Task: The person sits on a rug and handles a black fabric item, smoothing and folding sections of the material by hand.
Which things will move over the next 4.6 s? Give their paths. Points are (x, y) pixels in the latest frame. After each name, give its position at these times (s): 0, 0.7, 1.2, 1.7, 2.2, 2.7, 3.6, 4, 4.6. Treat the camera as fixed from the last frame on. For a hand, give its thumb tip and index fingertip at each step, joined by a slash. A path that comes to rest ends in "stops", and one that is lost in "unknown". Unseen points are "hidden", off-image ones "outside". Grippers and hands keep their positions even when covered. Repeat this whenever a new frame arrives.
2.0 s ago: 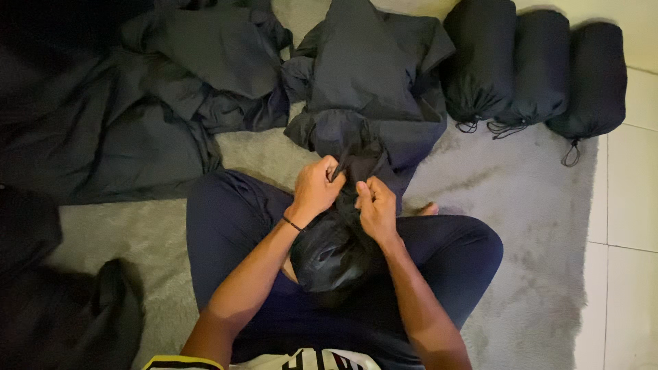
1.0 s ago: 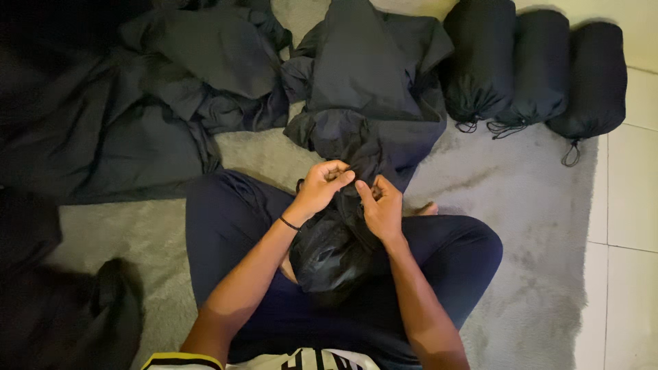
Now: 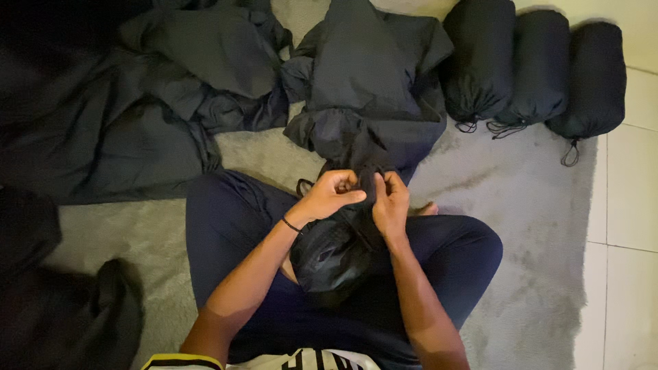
left hand: (367, 195)/(354, 193) (359, 202)/(348, 199) (345, 167)/(346, 181) (332, 160)/(332, 171) (356, 172)/(351, 178) (358, 173)/(352, 183) (347, 167)/(345, 175) (344, 164)/(343, 175) (349, 171)/(346, 180)
right hand: (383, 174)/(379, 188) (385, 174)/(384, 190) (356, 185)/(362, 200) (336, 203)/(355, 211) (372, 177)/(365, 190) (384, 176)/(378, 188) (388, 173)/(383, 188) (378, 174)/(374, 184) (394, 174)/(386, 183)

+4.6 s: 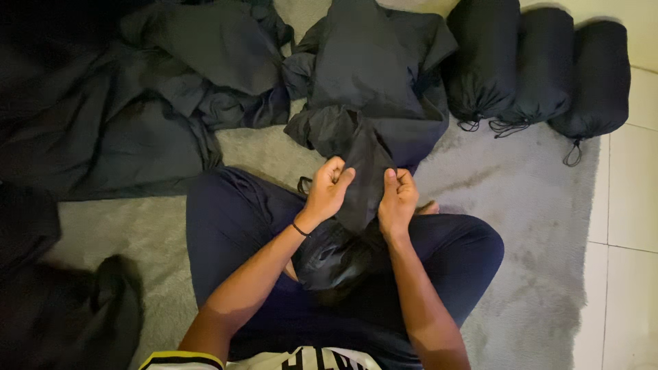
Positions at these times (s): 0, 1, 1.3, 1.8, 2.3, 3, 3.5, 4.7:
left hand: (350, 168)/(347, 178) (320, 152)/(323, 164) (342, 167)/(342, 179) (348, 167)/(342, 190) (339, 160)/(344, 176) (337, 160)/(339, 171) (363, 182)/(360, 190) (362, 174)/(361, 172)
right hand: (395, 172)/(388, 181) (354, 194)/(368, 201) (370, 175)/(368, 186) (393, 171)/(386, 180) (364, 181)/(362, 191) (377, 171)/(368, 192) (401, 168)/(394, 187) (380, 171)/(374, 178)

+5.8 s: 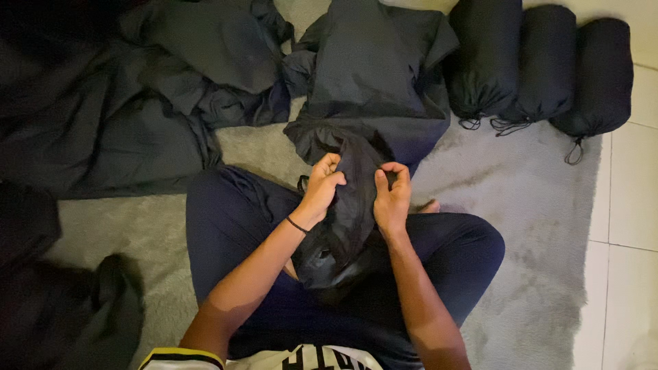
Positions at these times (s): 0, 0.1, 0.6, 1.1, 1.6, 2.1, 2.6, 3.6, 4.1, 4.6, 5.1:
left hand: (345, 182)/(343, 168) (344, 182)/(343, 167) (346, 178)/(353, 175) (351, 166)/(344, 182) (354, 177)/(352, 161) (344, 181)/(351, 165) (348, 166)/(357, 178) (360, 174)/(353, 158) (352, 164)/(352, 173) (346, 168)/(339, 169) (358, 173)/(363, 164)
right hand: (382, 170)/(384, 169) (381, 171)/(376, 162) (383, 170)/(375, 188) (373, 173)/(381, 193) (373, 174)/(366, 168) (371, 172)/(369, 186) (365, 175)/(368, 180) (372, 173)/(364, 168) (379, 173)/(370, 181) (371, 174)/(370, 178) (377, 172)/(372, 178)

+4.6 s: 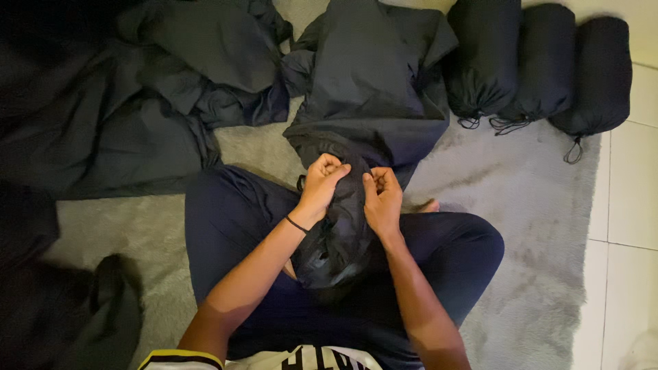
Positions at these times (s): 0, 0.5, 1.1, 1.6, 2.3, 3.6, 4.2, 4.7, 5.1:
left hand: (346, 167)/(339, 168) (357, 173)/(362, 164) (343, 178)/(344, 173) (343, 191)/(354, 181) (349, 164)/(347, 181) (342, 179)/(349, 176) (349, 169)/(341, 177) (362, 180)/(349, 168) (358, 177)/(349, 155)
right hand: (370, 174)/(369, 178) (377, 172)/(371, 177) (369, 176)/(371, 179) (369, 173)/(363, 180) (374, 174)/(371, 185) (368, 174)/(366, 184) (377, 173)/(382, 188) (371, 171)/(367, 174) (369, 172)/(369, 187)

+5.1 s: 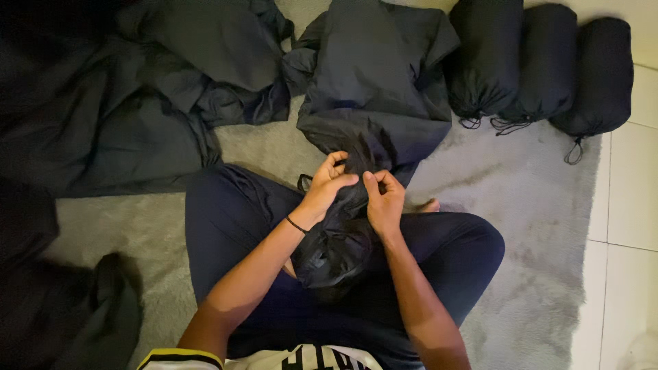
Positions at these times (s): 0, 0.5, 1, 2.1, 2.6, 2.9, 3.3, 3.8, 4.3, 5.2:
left hand: (358, 177)/(350, 155) (358, 169)/(361, 149) (359, 170)/(358, 171) (355, 168)/(350, 165) (355, 167)/(355, 167) (354, 167)/(352, 167) (357, 169)/(351, 162) (354, 167)/(356, 167) (362, 178)/(355, 170) (352, 168)/(347, 164)
right hand: (370, 172)/(370, 187) (375, 170)/(371, 166) (378, 171)/(373, 182) (369, 172)/(369, 181) (372, 172)/(367, 166) (368, 173)/(367, 171) (381, 172)/(375, 170) (380, 174)/(376, 174) stops

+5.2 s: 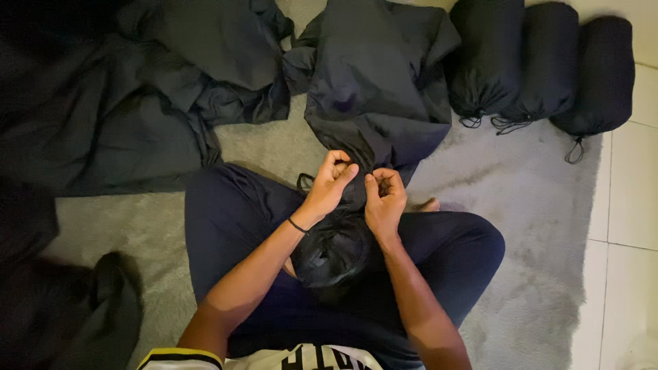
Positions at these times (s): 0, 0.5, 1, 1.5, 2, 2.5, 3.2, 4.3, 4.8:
left hand: (353, 167)/(347, 164) (356, 167)/(356, 177) (355, 167)/(353, 173) (370, 190)/(362, 184) (362, 177)/(358, 174) (348, 162)/(339, 158) (339, 163)/(345, 147) (338, 157)/(337, 160) (346, 170)/(337, 176)
right hand: (373, 174)/(374, 176) (387, 173)/(379, 193) (379, 173)/(377, 174) (382, 169)/(384, 179) (403, 168)/(397, 172) (383, 167)/(383, 175) (364, 168)/(365, 172) (373, 175)/(381, 174) (401, 169)/(394, 180)

